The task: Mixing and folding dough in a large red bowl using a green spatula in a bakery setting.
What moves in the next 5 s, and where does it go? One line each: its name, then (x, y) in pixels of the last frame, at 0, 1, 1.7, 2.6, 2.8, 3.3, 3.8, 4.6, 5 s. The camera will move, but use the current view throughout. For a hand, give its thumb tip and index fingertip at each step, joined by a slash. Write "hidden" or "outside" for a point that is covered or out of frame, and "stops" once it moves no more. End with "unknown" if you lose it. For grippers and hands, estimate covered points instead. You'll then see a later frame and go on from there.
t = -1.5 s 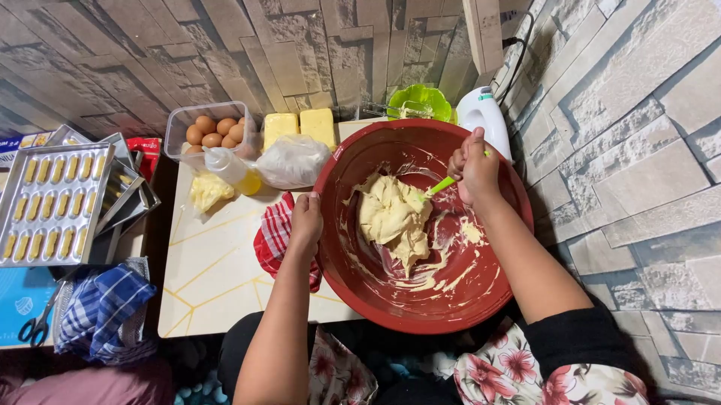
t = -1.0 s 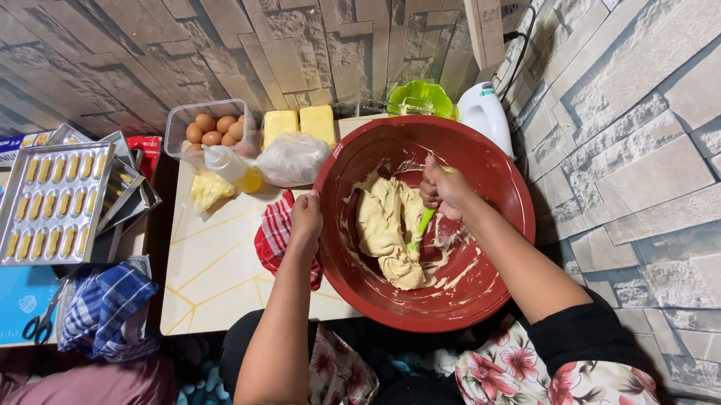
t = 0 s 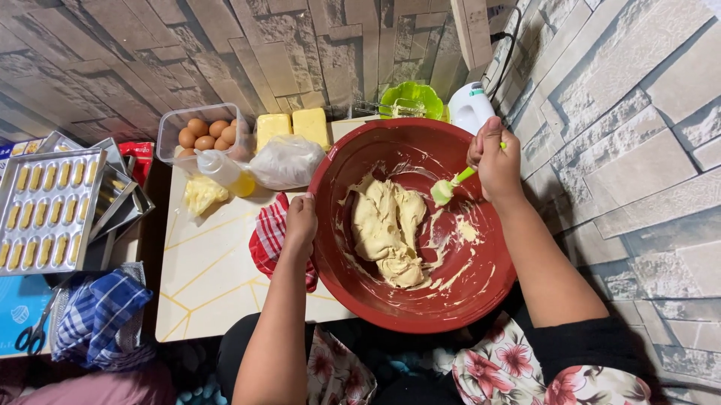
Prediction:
green spatula: (461, 178) (456, 211) (426, 217) (415, 195) (415, 190) (432, 177) (462, 159) (456, 167) (420, 223)
left hand: (308, 195)/(316, 204) (309, 196)/(316, 206) (308, 198)/(316, 207) (307, 199)/(314, 206) (307, 199)/(316, 205) (311, 197)/(315, 190) (283, 191)/(290, 182) (285, 190)/(296, 182) (286, 193)/(296, 183)
right hand: (500, 117)/(481, 153) (487, 206)/(486, 209) (434, 220)/(441, 233) (429, 203)/(429, 206) (430, 201)/(431, 202) (451, 192)/(452, 194) (476, 169)/(478, 170) (470, 172)/(480, 169) (447, 235)/(434, 225)

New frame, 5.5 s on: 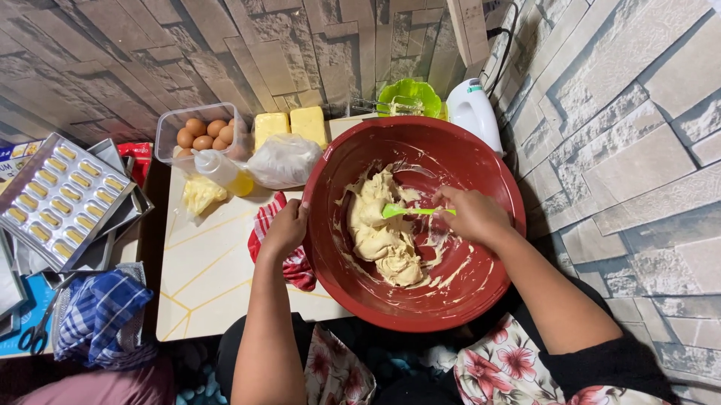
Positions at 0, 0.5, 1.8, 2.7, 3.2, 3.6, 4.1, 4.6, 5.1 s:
green spatula: (419, 211) (429, 183) (420, 208) (456, 147) (411, 218) (436, 217) (436, 182) (393, 181) (377, 217)
left hand: (308, 202)/(308, 207) (305, 193)/(308, 195) (307, 190)/(305, 191) (309, 187)/(307, 188) (307, 186)/(309, 190) (309, 186)/(308, 188) (311, 189)/(306, 180) (309, 187)/(306, 177) (305, 188)/(305, 177)
right hand: (438, 216)/(436, 202) (455, 189)/(453, 181) (438, 210)/(438, 218) (484, 163)/(485, 176) (432, 225)/(436, 234) (466, 218)/(470, 229) (469, 206)/(463, 195) (429, 203)/(410, 187) (423, 221)/(398, 219)

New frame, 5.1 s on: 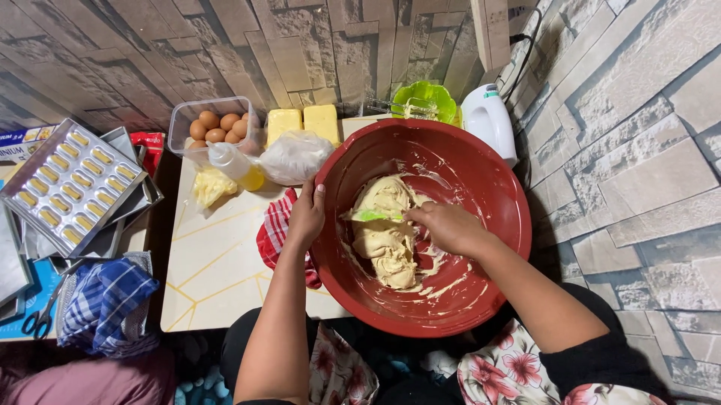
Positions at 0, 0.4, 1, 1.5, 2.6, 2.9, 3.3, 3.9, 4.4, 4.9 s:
green spatula: (390, 217) (429, 197) (384, 206) (397, 231) (408, 211) (455, 191) (426, 213) (443, 207) (403, 193) (428, 189)
left hand: (318, 185)/(318, 175) (320, 185)/(318, 175) (318, 185)/(319, 174) (317, 184)/(319, 174) (319, 181)/(322, 183) (321, 184)/(321, 183) (324, 193)/(320, 186) (317, 203)/(308, 182) (322, 192)/(320, 171) (321, 194)/(319, 173)
right hand: (436, 224)/(410, 220) (469, 220)/(454, 209) (431, 220)/(404, 211) (456, 233)/(427, 232) (444, 228)/(425, 217) (491, 229)/(478, 208) (448, 251)/(437, 220) (448, 232)/(449, 215) (424, 209)/(415, 198) (440, 219)/(438, 202)

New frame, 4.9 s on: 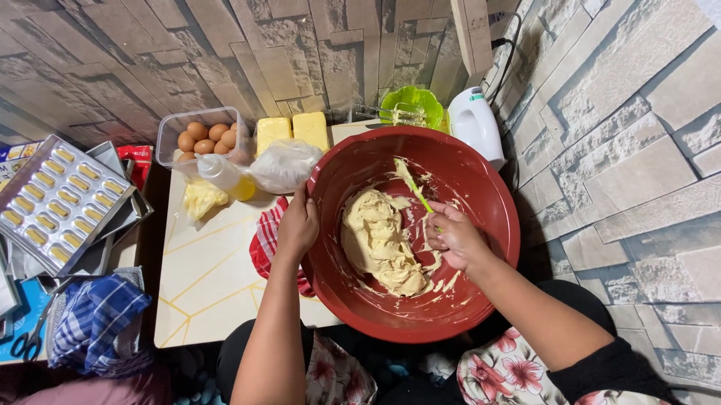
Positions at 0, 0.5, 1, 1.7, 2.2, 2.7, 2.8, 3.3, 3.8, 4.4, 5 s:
green spatula: (418, 194) (376, 216) (406, 196) (390, 195) (391, 235) (390, 262) (401, 273) (447, 240) (452, 243) (437, 262) (446, 231)
large red bowl: (411, 234) (411, 235) (412, 235) (412, 233) (413, 233) (411, 233) (409, 233) (407, 233) (409, 237) (409, 238) (404, 250)
pale yellow dough: (380, 242) (381, 242) (380, 241) (378, 243) (378, 243) (377, 242) (376, 242) (379, 245) (389, 256) (384, 256) (387, 271)
left hand: (311, 203)/(308, 183) (310, 203)/(308, 186) (312, 203)/(310, 185) (296, 202)/(299, 191) (298, 202)/(302, 198) (308, 193)/(308, 195) (308, 193)/(308, 196) (304, 199)/(302, 184) (320, 261)/(314, 261) (301, 194)/(307, 180) (304, 201)/(308, 187)
right hand: (430, 223)/(428, 206) (402, 234)/(392, 221) (419, 219)/(419, 205) (418, 212)/(406, 201) (416, 245)/(399, 238) (420, 294)/(407, 286) (431, 297)/(419, 287) (494, 272)/(474, 253) (487, 284)/(466, 260) (449, 288)/(443, 266) (450, 266)/(456, 248)

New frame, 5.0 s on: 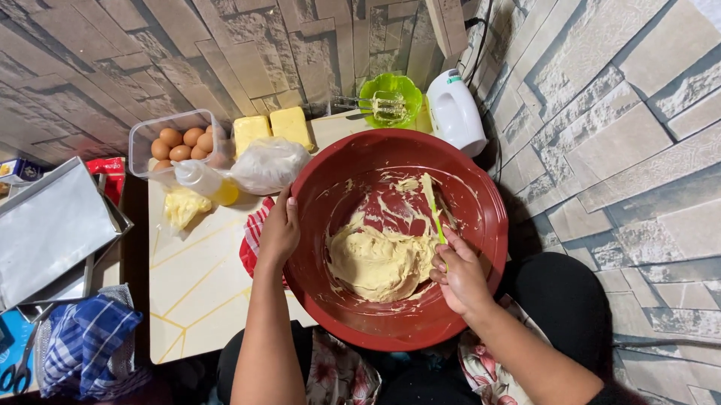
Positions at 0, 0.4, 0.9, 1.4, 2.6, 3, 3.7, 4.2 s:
green spatula: (435, 215) (388, 201) (349, 226) (432, 216) (363, 225) (429, 228) (371, 216) (385, 252)
right hand: (442, 250)/(446, 231) (405, 233)/(402, 215) (375, 258)/(366, 238) (437, 246)/(443, 228) (392, 247)/(384, 233) (433, 251)/(437, 236) (399, 233)/(390, 220) (412, 266)/(398, 254)

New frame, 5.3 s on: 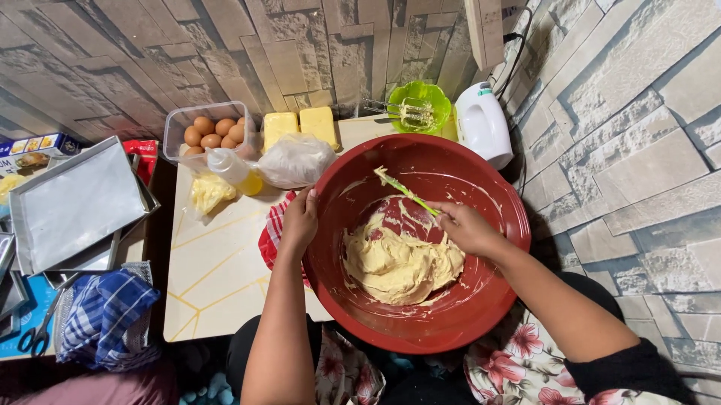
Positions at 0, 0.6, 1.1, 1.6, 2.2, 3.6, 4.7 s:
green spatula: (410, 195) (383, 209) (404, 198) (383, 203) (403, 203) (394, 233) (448, 235)
pale yellow dough: (399, 266) (401, 265) (402, 265) (402, 265) (401, 265) (403, 266) (418, 258)
left hand: (312, 189)/(320, 186) (311, 191)/(315, 186) (311, 191)/(317, 187) (311, 190)/(317, 185) (311, 189)/(317, 185) (314, 188)/(321, 185) (336, 167)/(333, 167)
right hand: (441, 222)/(428, 207) (409, 230)/(396, 217) (440, 224)/(429, 208) (415, 226)/(404, 214) (438, 216)/(426, 208) (435, 243)/(422, 238) (477, 244)/(464, 235)

